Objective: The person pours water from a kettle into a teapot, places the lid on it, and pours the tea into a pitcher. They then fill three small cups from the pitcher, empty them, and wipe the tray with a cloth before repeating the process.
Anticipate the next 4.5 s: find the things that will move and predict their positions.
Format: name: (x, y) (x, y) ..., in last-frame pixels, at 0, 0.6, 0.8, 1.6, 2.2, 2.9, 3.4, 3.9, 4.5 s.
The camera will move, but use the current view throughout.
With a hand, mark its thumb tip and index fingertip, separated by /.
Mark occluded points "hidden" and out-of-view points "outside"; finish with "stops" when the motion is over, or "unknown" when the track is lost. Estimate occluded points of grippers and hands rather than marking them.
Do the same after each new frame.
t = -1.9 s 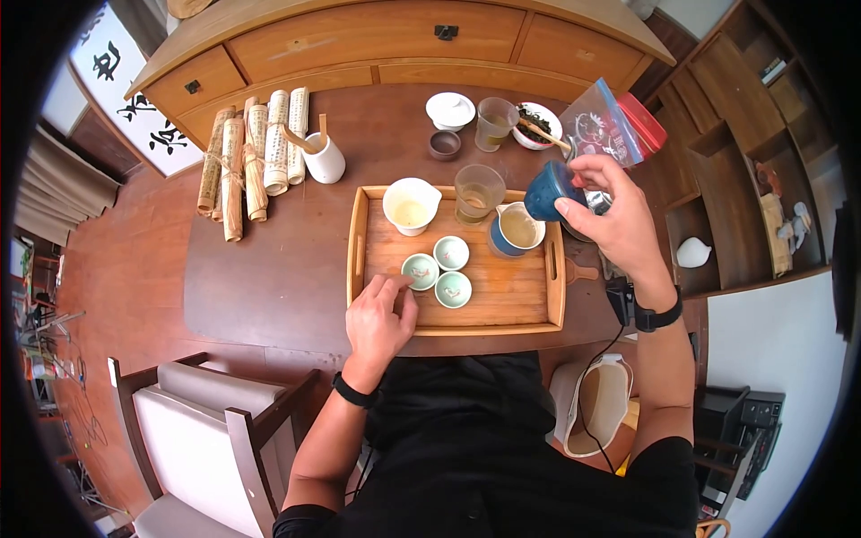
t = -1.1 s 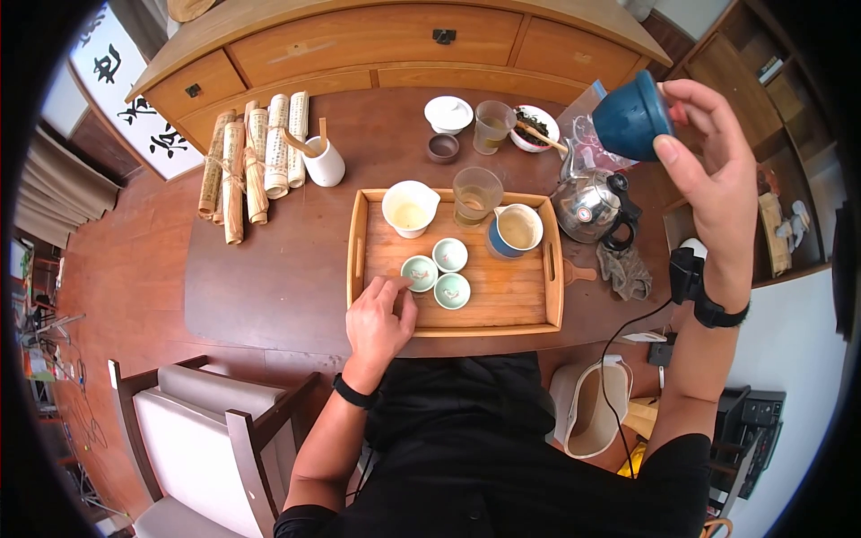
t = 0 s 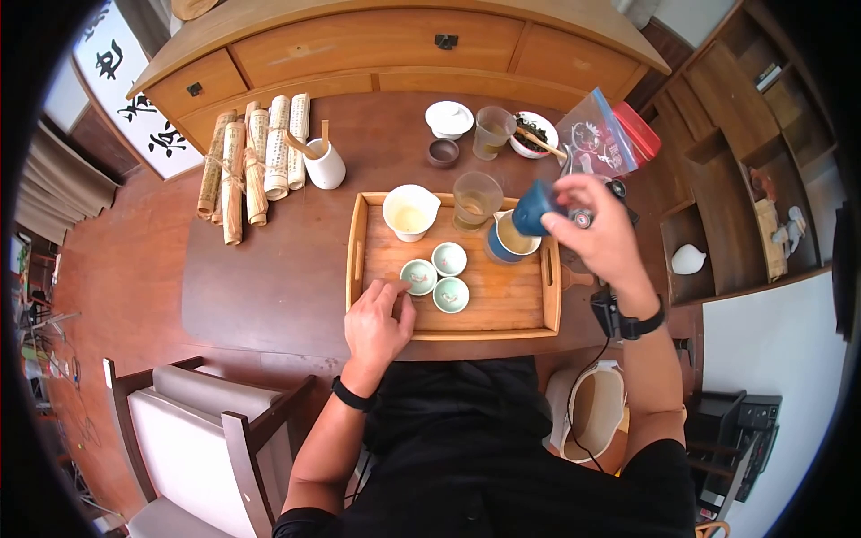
blue teapot with red-knobbed lid: (540, 208) (486, 180) (478, 191) stops
blue pitcher with white interior: (511, 238) (511, 238) (511, 238) (517, 235) (502, 267) (482, 267) (489, 261) (490, 286) (490, 295)
right hand: (549, 219)/(561, 185) (478, 196)/(493, 156) (470, 210)/(481, 170) (498, 255)/(521, 217) (495, 294)/(513, 238) (483, 292)/(490, 236) (490, 288)/(497, 231) (493, 315)/(496, 253) (495, 322)/(494, 263)

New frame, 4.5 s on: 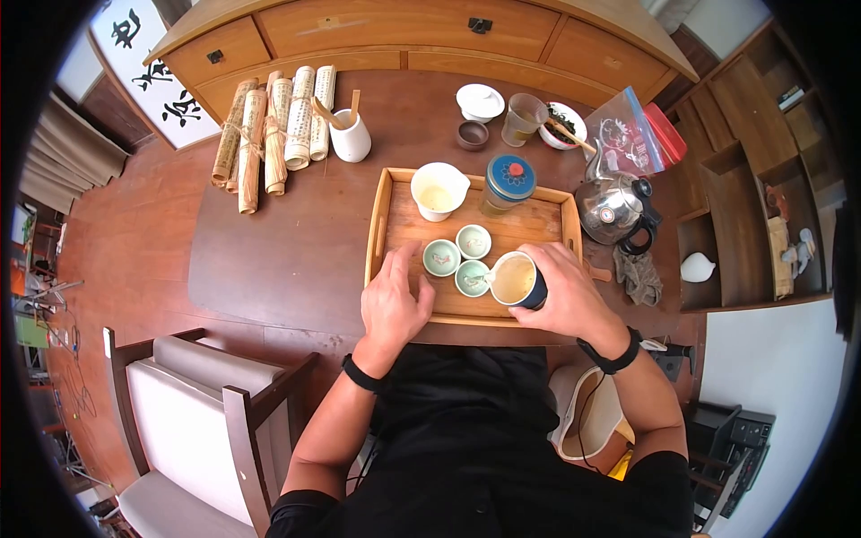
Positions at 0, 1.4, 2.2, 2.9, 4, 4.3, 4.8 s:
blue pitcher with white interior: (518, 281) (491, 257) (531, 242) stops
small pale green teacup: (441, 257) (441, 257) (441, 257) (426, 254) stops
small pale green teacup: (472, 278) (472, 278) (472, 278) (472, 278) (472, 278) (472, 278) (436, 245)
left hand: (421, 279)/(415, 245) (418, 280)/(414, 244) (425, 284)/(418, 243) (433, 277)/(418, 238) (431, 271)/(411, 234) (475, 294)/(453, 254) (449, 263)/(423, 223)
right hand: (518, 309)/(522, 249) (493, 288)/(494, 227) (520, 270)/(541, 212) (522, 286)/(556, 244) (531, 282)/(557, 246) stops

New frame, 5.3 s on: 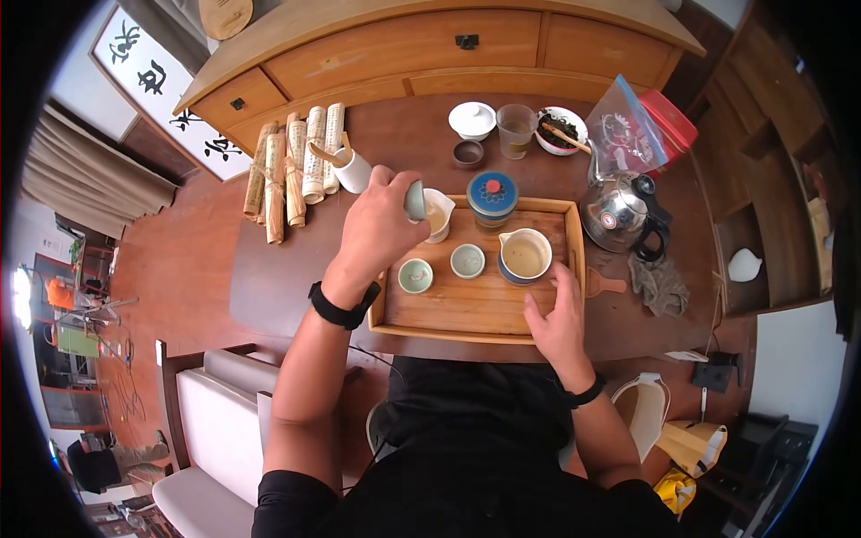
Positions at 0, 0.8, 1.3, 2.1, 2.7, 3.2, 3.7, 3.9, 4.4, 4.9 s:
blue pitcher with white interior: (523, 257) (523, 257) (523, 257) (523, 257) (523, 257) (523, 257) (523, 257) (523, 255) (502, 263) (482, 266)
small pale green teacup: (467, 261) (467, 261) (459, 266) (426, 198) (451, 261) stops
small pale green teacup: (414, 202) (453, 294) stops
left hand: (421, 221)/(412, 181) (476, 290)/(448, 253) (469, 282)/(444, 251) (437, 227)/(422, 184) (455, 285)/(431, 252) (453, 291)/(448, 276) (431, 287)/(418, 268) (410, 286)/(402, 273) stops

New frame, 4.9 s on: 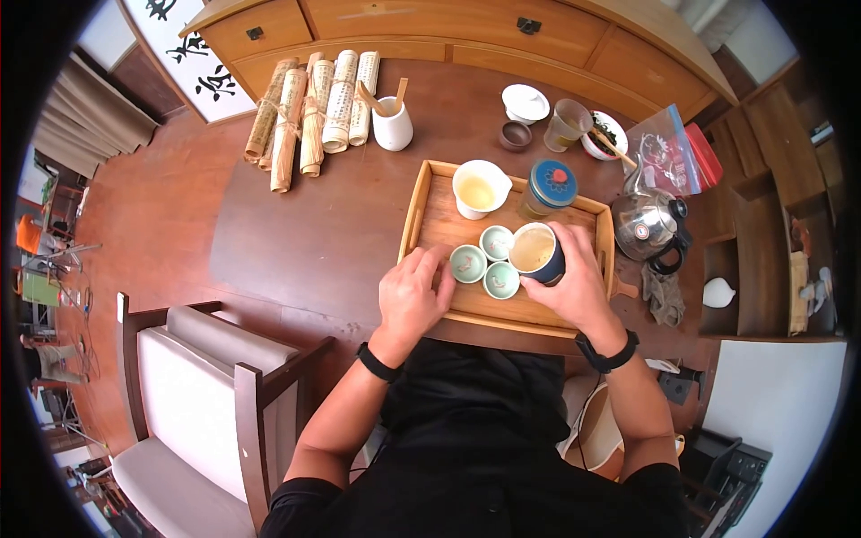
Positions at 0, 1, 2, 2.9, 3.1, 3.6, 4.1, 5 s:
blue pitcher with white interior: (535, 253) (536, 251) (539, 285) (531, 270) (517, 269) (511, 267) (514, 260) (568, 252)
left hand: (447, 264)/(448, 252) (447, 266)/(447, 253) (447, 265)/(449, 253) (444, 264)/(446, 252) (443, 264)/(446, 250) (442, 264)/(445, 252) (443, 264)/(446, 251) (471, 287)/(462, 242)
right hand: (526, 279)/(548, 224) (533, 278)/(548, 221) (539, 312)/(550, 256) (525, 301)/(542, 237) (513, 299)/(528, 234) (513, 296)/(521, 234) (519, 289)/(525, 228) (553, 289)/(584, 251)

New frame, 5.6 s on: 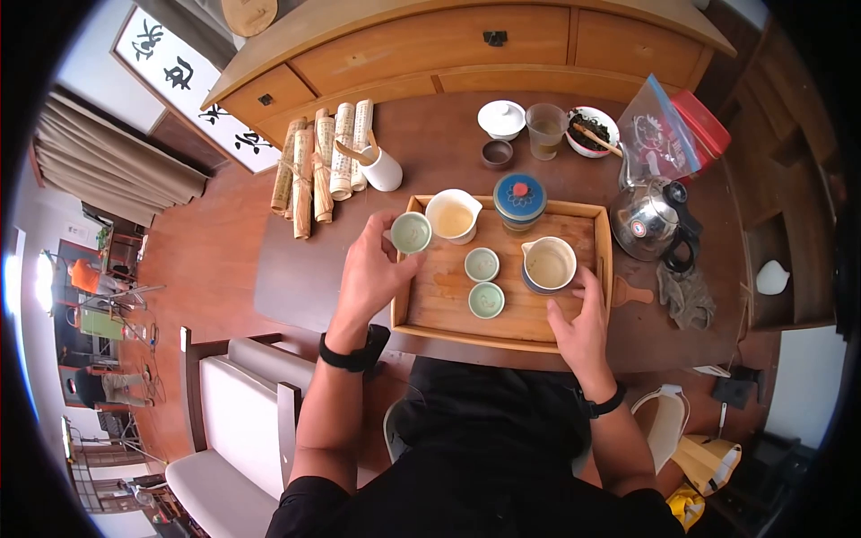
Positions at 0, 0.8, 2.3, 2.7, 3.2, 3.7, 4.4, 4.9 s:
small pale green teacup: (410, 233) (429, 274) stops
small pale green teacup: (482, 264) (482, 264) (482, 264) (482, 264) (482, 264) (428, 237) (454, 224) (469, 273)
small pale green teacup: (486, 300) (486, 300) (441, 212) (475, 302) stops
left hand: (421, 256)/(401, 221) (437, 290)/(418, 255) (448, 235)/(436, 193) (477, 324)/(465, 282) (493, 279)/(468, 252) (439, 258)/(416, 224) (459, 248)/(447, 204) (476, 291)/(456, 257)

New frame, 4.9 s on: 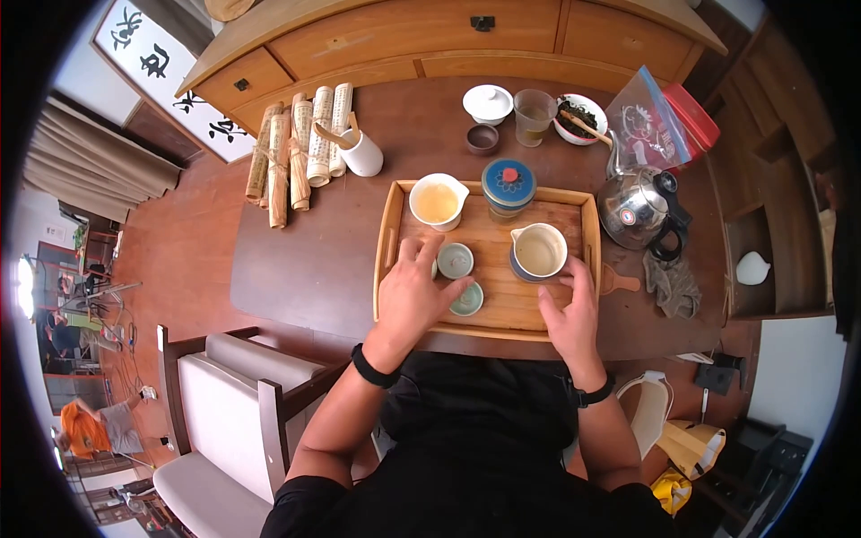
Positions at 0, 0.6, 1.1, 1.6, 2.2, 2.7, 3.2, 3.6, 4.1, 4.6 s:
blue pitcher with white interior: (538, 253) (555, 233) (564, 233) stops
small pale green teacup: (422, 266) (421, 265) (412, 264) (394, 269) (357, 273) (350, 274) (334, 272) (355, 270) (376, 270) (413, 277)
small pale green teacup: (455, 261) (456, 261) (452, 260) (434, 264) (395, 261) (389, 262) (372, 257) (390, 259) (410, 260) (447, 271)
small pale green teacup: (465, 297) (456, 298) (443, 297) (422, 305) (386, 308) (379, 308) (367, 304) (384, 304) (404, 306) (435, 312)
gray-brown cloth: (673, 285) (673, 285) (660, 280) (669, 305) (458, 259) (477, 279) (413, 277) (475, 289) (465, 281) (520, 274)
left hand: (463, 280)/(441, 245) (451, 286)/(448, 268) (440, 283)/(442, 272) (420, 290)/(425, 277) (387, 289)/(390, 274) (383, 290)/(386, 275) (365, 287)/(367, 270) (379, 287)/(383, 270) (398, 288)/(403, 272) (432, 297)/(436, 283)
right hand: (541, 291)/(564, 254) (540, 257)/(575, 207) (657, 285)/(674, 273) (685, 313)/(688, 287) (480, 309)/(482, 265) (490, 308)/(474, 289) (423, 300)/(408, 269) (475, 319)/(466, 304) (450, 317)/(440, 296) (490, 299)/(500, 276)

